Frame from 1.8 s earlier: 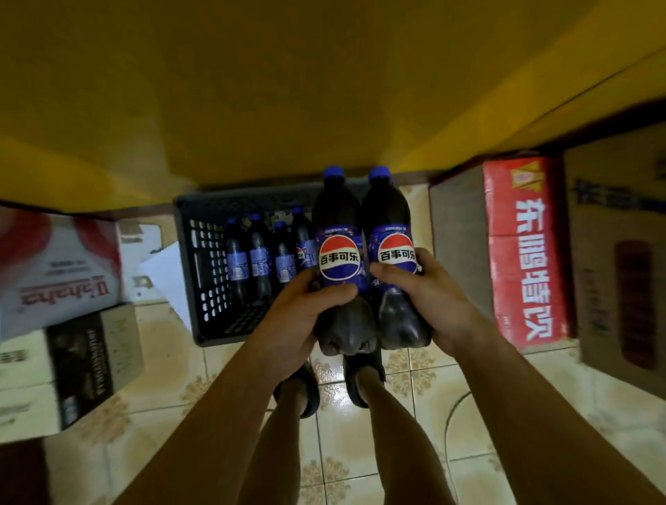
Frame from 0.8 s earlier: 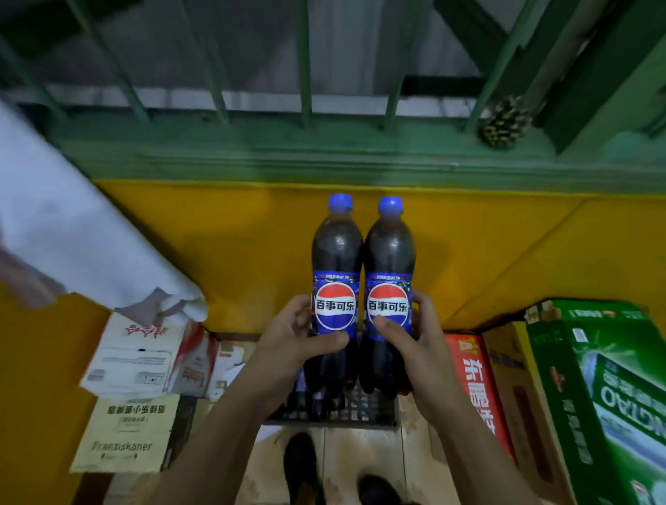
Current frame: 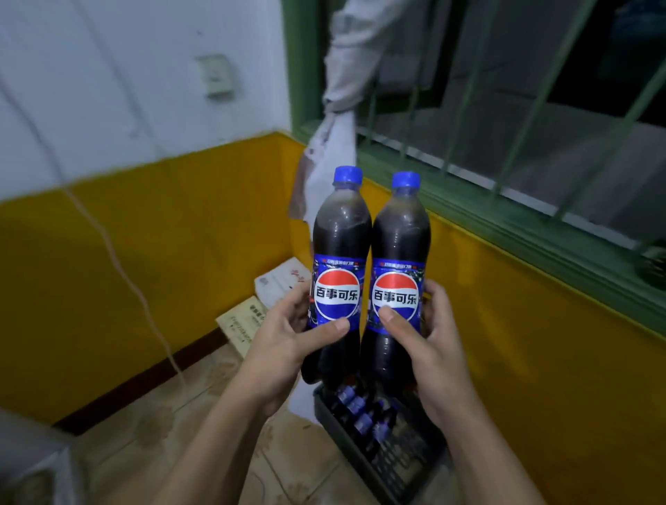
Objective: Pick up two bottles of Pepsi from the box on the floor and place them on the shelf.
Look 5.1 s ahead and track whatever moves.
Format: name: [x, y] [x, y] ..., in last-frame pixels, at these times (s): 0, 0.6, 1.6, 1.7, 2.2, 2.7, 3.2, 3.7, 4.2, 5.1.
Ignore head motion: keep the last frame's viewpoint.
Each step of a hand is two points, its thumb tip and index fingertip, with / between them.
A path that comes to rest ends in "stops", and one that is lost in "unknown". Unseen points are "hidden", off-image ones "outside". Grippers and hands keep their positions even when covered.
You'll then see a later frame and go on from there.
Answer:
Pepsi bottle with blue cap: [396, 283] outside hidden hidden hidden hidden hidden hidden hidden hidden
left hand: [344, 329]/[336, 286] outside unknown
right hand: [380, 314]/[404, 277] outside unknown

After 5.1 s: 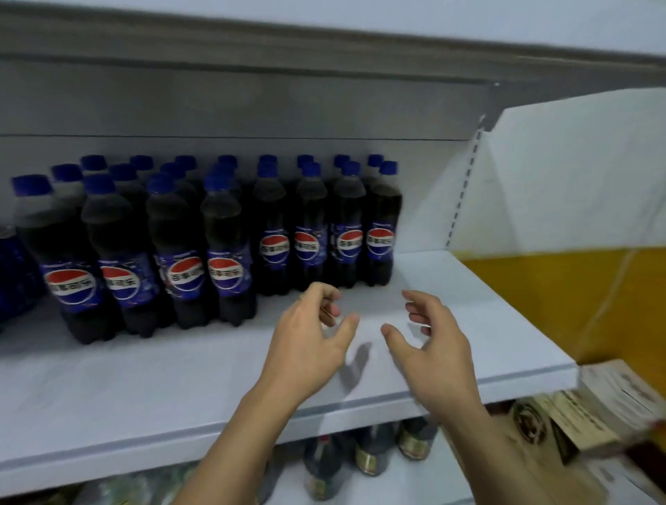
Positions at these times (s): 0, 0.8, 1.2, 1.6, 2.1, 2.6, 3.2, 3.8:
left hand: [363, 313]/[351, 299] outside outside outside outside outside outside outside
right hand: [391, 325]/[407, 292] outside outside outside outside outside outside outside

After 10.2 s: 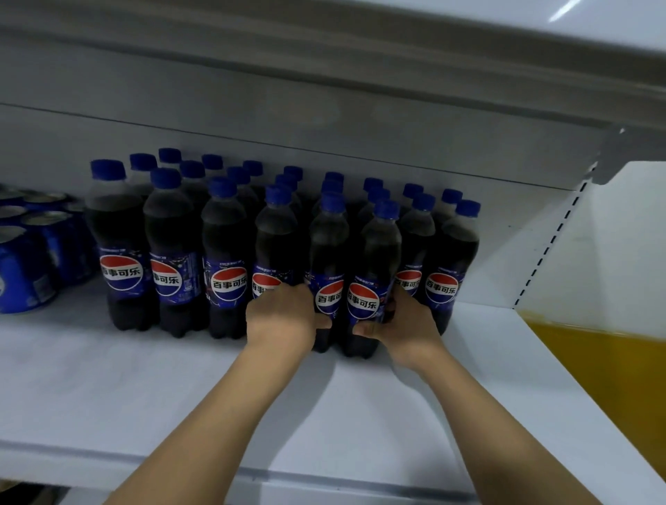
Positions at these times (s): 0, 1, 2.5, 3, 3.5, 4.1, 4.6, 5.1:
left hand: [319, 314]/[295, 299] [475, 420]/[457, 384] outside outside outside outside outside outside
right hand: [351, 332]/[370, 288] [516, 431]/[530, 401] outside outside outside outside outside outside

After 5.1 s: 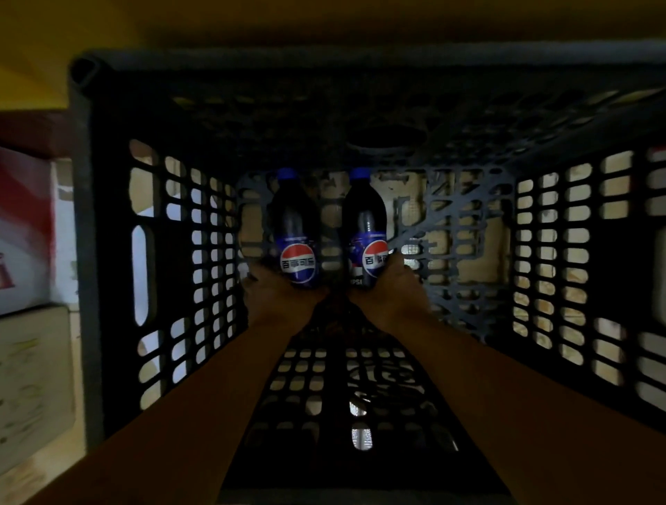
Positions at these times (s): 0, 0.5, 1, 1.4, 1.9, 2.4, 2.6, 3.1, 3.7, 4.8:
Pepsi bottle with blue cap: [366, 245] [379, 286] hidden hidden hidden hidden hidden hidden hidden hidden
left hand: [326, 290]/[265, 264] [325, 276]/[322, 274] unknown
right hand: [342, 289]/[384, 259] [352, 325]/[364, 287] unknown

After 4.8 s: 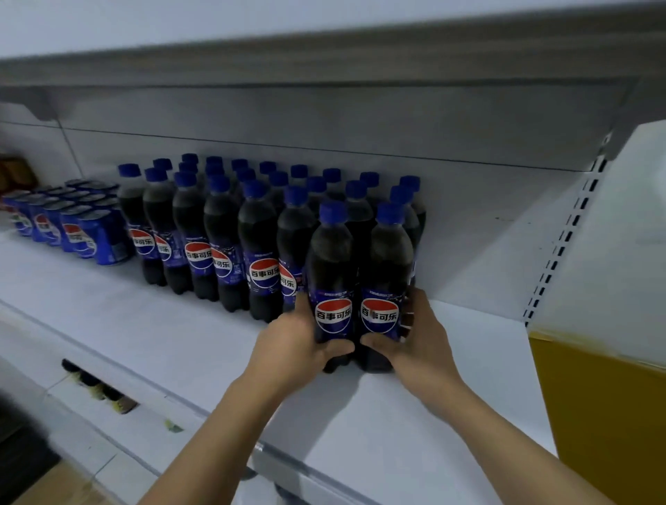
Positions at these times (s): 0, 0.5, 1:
Pepsi bottle with blue cap: [332, 289] [341, 277] [346, 271]
left hand: [352, 340]/[319, 292] [346, 327]/[312, 312] [340, 317]/[315, 303]
right hand: [358, 336]/[388, 289] [361, 326]/[393, 283] [354, 325]/[402, 296]

